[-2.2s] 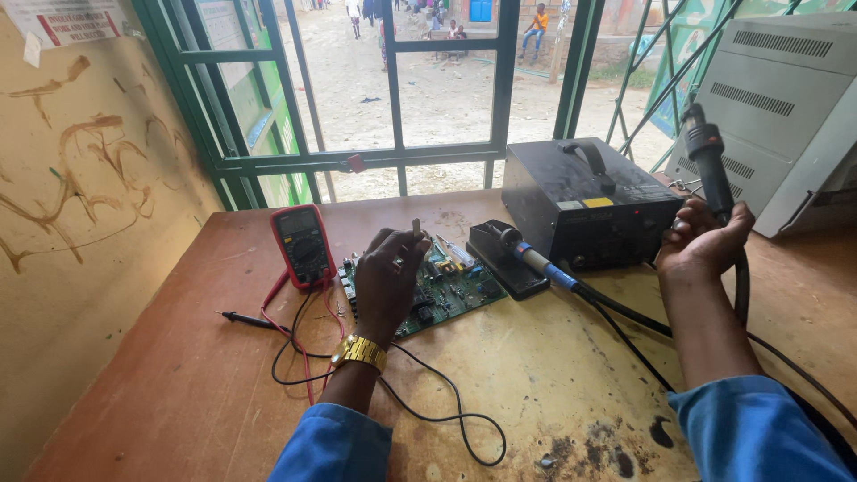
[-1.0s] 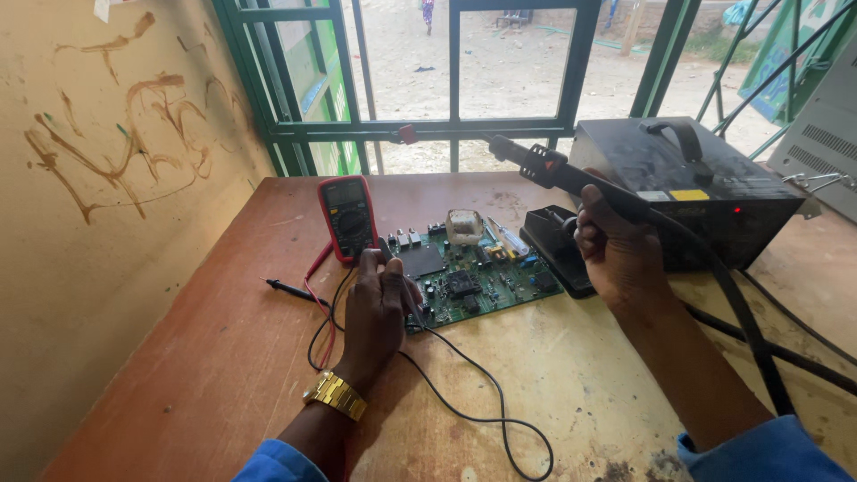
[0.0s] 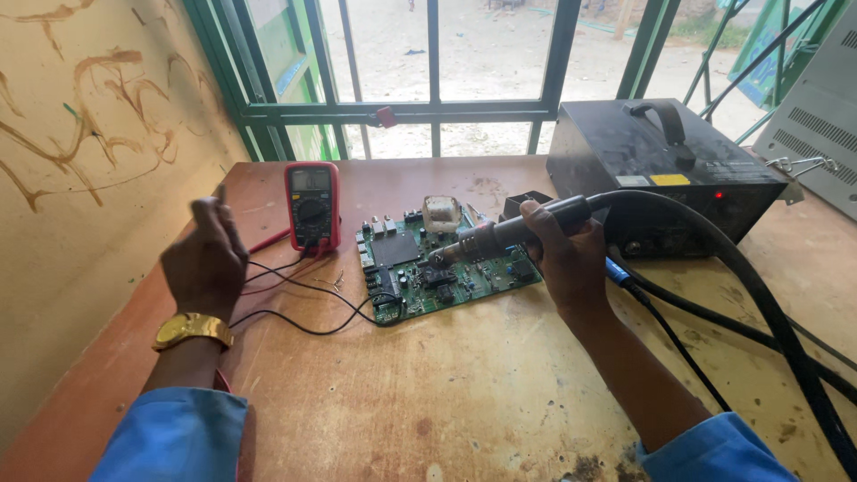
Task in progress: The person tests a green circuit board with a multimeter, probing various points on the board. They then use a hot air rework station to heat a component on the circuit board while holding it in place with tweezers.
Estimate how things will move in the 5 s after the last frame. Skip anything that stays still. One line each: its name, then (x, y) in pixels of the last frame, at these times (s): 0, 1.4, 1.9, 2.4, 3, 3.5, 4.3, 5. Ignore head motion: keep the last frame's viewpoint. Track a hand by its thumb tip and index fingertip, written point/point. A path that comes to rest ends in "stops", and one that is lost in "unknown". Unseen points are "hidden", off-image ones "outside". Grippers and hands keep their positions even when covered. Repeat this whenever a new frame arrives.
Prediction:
hot air gun handpiece: (516, 230) (507, 238) (503, 241) (506, 248) (501, 246) (504, 241) (497, 245) (487, 252)
metal tweezers: (220, 201) (340, 234) (356, 220) (392, 247) (396, 247) (366, 247) (377, 247) (382, 254)
black multimeter test lead: (284, 297) (226, 307) (222, 322) stops
red multimeter test lead: (261, 274) (210, 324) stops
left hand: (225, 212)/(219, 214) (346, 255)/(346, 250) (357, 219)/(373, 218) (401, 249)/(407, 243) (408, 255)/(408, 254) (382, 252)/(385, 249) (389, 250)/(392, 245) (400, 259)/(397, 247)
right hand: (524, 203)/(527, 230) (508, 211)/(512, 238) (514, 211)/(517, 235) (513, 214)/(518, 239) (504, 216)/(509, 238) (512, 211)/(514, 236) (504, 215)/(507, 239) (490, 222)/(492, 246)

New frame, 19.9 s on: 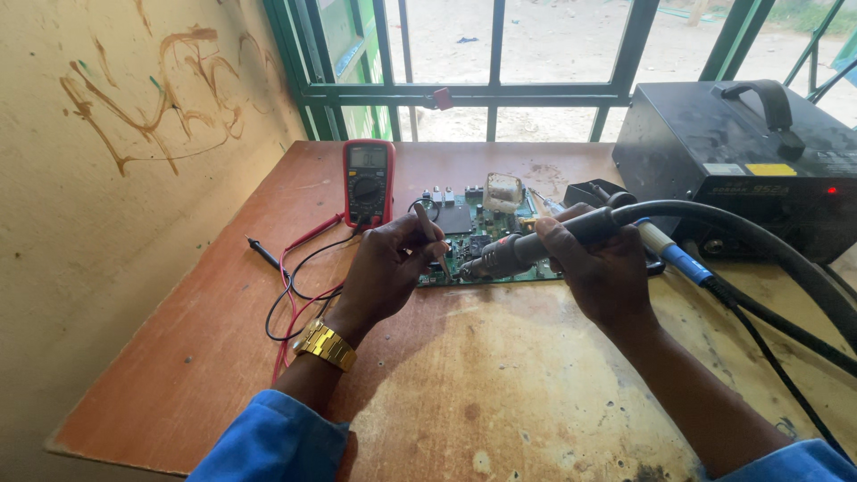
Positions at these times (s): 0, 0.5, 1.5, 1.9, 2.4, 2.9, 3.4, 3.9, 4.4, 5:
metal tweezers: (431, 237) (431, 238) (430, 238) (426, 235) (427, 240) (427, 241) (430, 246) (432, 250) (436, 260) (424, 247)
left hand: (445, 245)/(440, 238) (447, 246)/(443, 238) (448, 250)/(442, 238) (440, 245)/(436, 234) (442, 251)/(437, 235) (446, 257)/(440, 244) (447, 260)/(439, 255) (445, 263)/(435, 264) (443, 268)/(445, 266) (440, 258)/(433, 253)

